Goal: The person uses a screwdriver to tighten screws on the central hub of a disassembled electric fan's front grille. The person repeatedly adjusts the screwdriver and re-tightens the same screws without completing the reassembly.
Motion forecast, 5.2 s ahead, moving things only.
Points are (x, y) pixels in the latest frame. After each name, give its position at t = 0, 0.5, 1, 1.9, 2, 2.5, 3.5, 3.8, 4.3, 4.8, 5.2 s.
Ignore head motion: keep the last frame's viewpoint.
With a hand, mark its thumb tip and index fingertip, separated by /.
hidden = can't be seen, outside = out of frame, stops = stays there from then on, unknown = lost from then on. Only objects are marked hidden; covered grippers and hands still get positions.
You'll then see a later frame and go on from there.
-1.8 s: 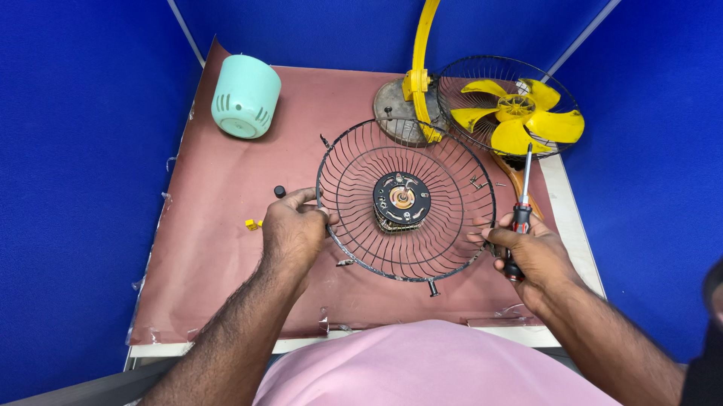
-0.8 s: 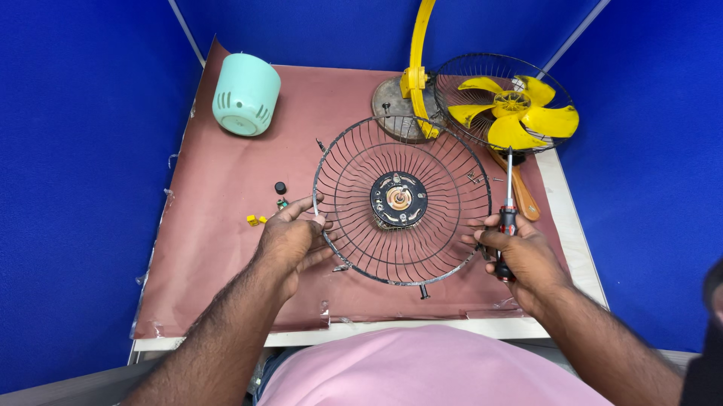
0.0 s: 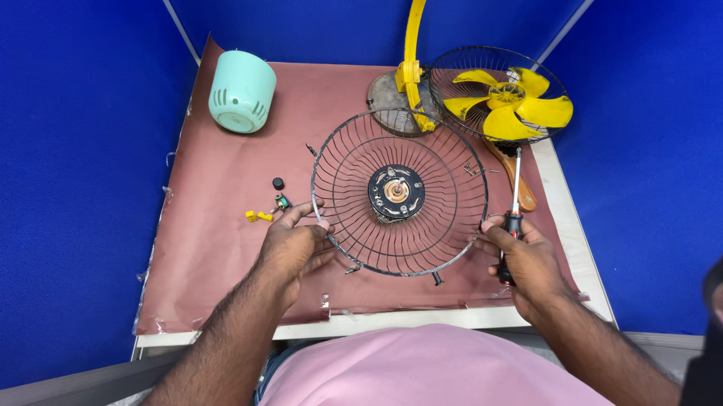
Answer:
red and black screwdriver: (513, 222) (525, 229) (521, 232) (513, 214) (513, 213) (511, 201) (513, 192) (514, 191) (545, 182) (500, 172) (501, 171)
left hand: (322, 226)/(321, 206) (329, 228)/(341, 250) (307, 241)/(316, 239) (332, 246)/(341, 247) (332, 243)/(340, 249) (390, 216)/(368, 158) unknown
right hand: (491, 227)/(490, 223) (504, 231)/(503, 224) (502, 236)/(500, 227) (482, 222)/(491, 208) (483, 221)/(492, 207) (486, 210)/(491, 196) (485, 202)/(489, 189) (491, 199)/(491, 189) (509, 178)/(512, 187) (487, 179)/(494, 169) (488, 181)/(498, 172)

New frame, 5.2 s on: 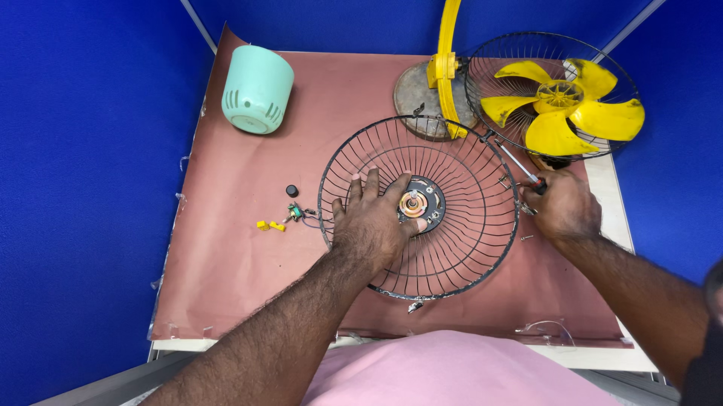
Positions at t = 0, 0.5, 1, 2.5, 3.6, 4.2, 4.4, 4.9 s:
red and black screwdriver: (537, 183) (561, 203) (620, 209) (515, 174) (546, 214) (550, 196) (526, 210) (508, 218)
small metal screw: hidden hidden (574, 203) (411, 151) (432, 207) (443, 237) (439, 231) (443, 227)
left hand: (423, 226)/(403, 176) (422, 228)/(403, 176) (458, 210)/(434, 155) (408, 135)/(422, 139) (421, 179)/(420, 179) (425, 224)/(433, 215) (422, 221)/(428, 213) (428, 223)/(429, 218)
right hand: (520, 194)/(533, 184) (540, 210)/(538, 210) (580, 187)/(564, 186) (541, 197)/(531, 174) (568, 236)/(574, 194) (612, 194)/(627, 136) (563, 218)/(584, 167) (528, 236)/(542, 195)

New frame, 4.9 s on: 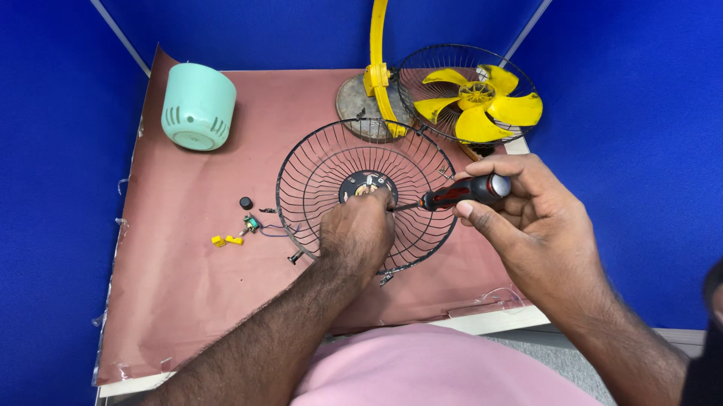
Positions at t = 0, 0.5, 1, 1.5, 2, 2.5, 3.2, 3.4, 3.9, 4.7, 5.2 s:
red and black screwdriver: (447, 196) (441, 194) (438, 191) (440, 181) (439, 173) (440, 153) (442, 149) (443, 147) (450, 153) (444, 151) (449, 155)
small metal screw: (391, 209) (384, 206) (383, 208) (391, 194) stops
left hand: (381, 215)/(382, 211) (387, 213)/(381, 208) (384, 225)/(376, 207) (381, 231)/(371, 174) (388, 231)/(357, 189) (372, 232)/(357, 192) stops
right hand: (465, 210)/(472, 172) (459, 205)/(466, 169) (458, 201)/(456, 164) (465, 187)/(480, 139) (454, 169)/(483, 141) (464, 137)/(481, 105) (469, 138)/(489, 105) (461, 130)/(492, 102) (487, 133)/(510, 109) (485, 127)/(504, 113) (489, 111)/(500, 110)

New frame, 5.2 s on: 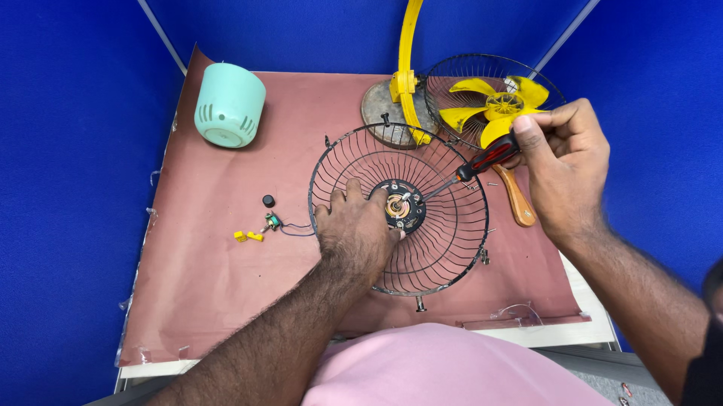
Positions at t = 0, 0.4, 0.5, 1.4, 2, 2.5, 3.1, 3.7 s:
right hand: (519, 123)/(531, 123) (490, 137)/(515, 113) (488, 136)/(516, 115) (491, 153)/(524, 118) (484, 148)/(527, 124) (495, 146)/(526, 118) (500, 143)/(530, 118) (493, 148)/(525, 117)

